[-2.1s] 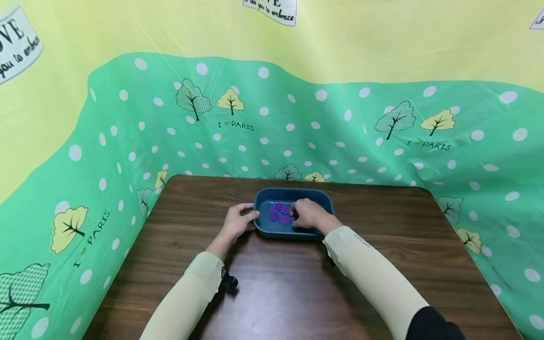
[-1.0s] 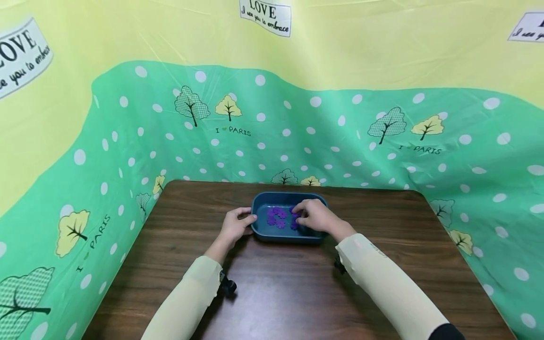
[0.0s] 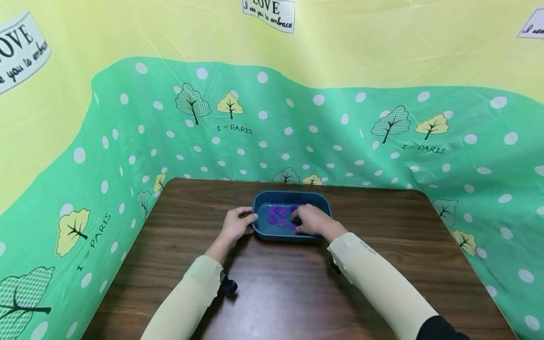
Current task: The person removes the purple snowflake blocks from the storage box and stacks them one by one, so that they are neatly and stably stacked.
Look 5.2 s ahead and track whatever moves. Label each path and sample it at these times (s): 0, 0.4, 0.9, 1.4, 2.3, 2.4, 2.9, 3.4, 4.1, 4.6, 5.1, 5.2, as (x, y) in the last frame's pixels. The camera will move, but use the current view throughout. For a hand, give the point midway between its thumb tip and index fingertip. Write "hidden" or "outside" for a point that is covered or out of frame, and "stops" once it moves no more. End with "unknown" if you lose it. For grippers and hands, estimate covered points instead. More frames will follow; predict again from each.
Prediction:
purple snowflake block: (294, 226) (294, 225) (293, 224) (295, 220) (309, 210) (311, 209) (327, 207) (342, 211) (350, 223) stops
right hand: (301, 227) (300, 229) (300, 227) (300, 221) (314, 212) (317, 211) (334, 209) (351, 213) (360, 224) stops

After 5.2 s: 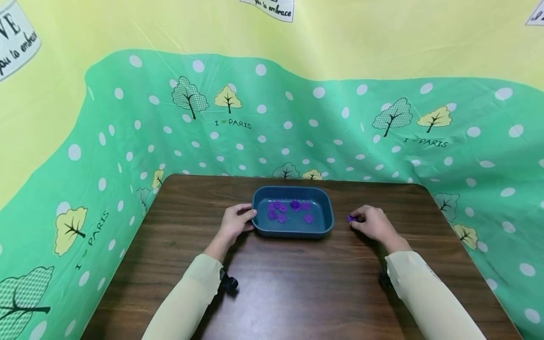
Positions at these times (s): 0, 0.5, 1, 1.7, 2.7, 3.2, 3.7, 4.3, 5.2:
right hand: (361, 221) (361, 221) (361, 219) (342, 203) (303, 210) (292, 219) (289, 221) stops

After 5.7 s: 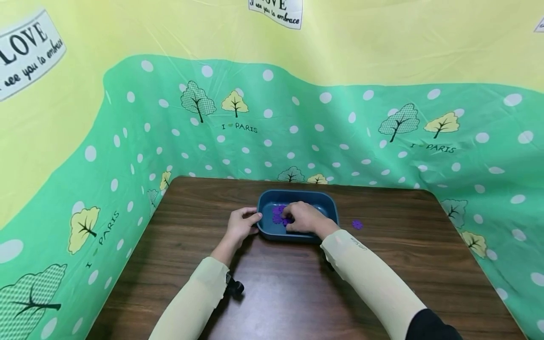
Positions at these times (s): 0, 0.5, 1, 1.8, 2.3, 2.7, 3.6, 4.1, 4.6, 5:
purple snowflake block: (286, 222) (288, 220) (291, 215) (308, 208) (326, 203) (338, 205) (356, 220) stops
right hand: (292, 224) (293, 222) (298, 217) (315, 209) (334, 206) (346, 207) (367, 221) (368, 225) stops

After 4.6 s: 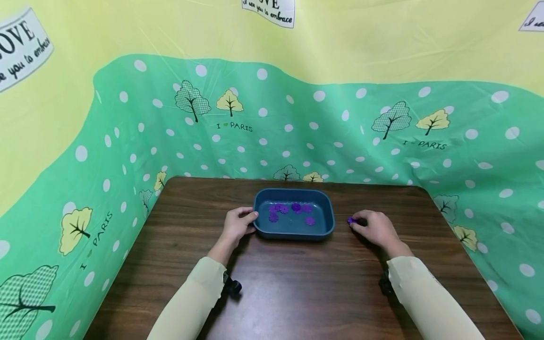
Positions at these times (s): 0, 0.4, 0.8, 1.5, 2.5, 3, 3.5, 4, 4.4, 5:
right hand: (362, 223) (362, 223) (362, 222) (362, 219) (325, 206) (315, 217) (314, 222) stops

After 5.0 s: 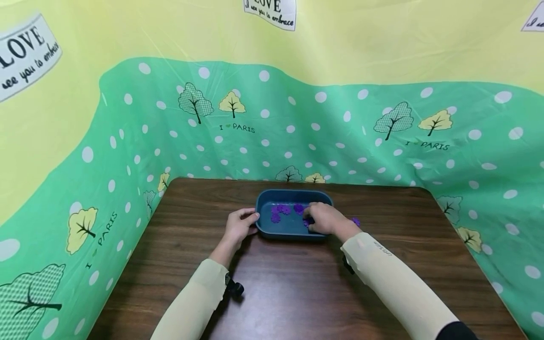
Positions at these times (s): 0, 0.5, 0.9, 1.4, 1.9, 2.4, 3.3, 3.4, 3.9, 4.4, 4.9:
purple snowflake block: (307, 223) (309, 219) (312, 213) (320, 207) (336, 207) (349, 214) (354, 222) stops
right hand: (314, 224) (315, 218) (318, 214) (327, 208) (345, 209) (359, 214) (366, 223) stops

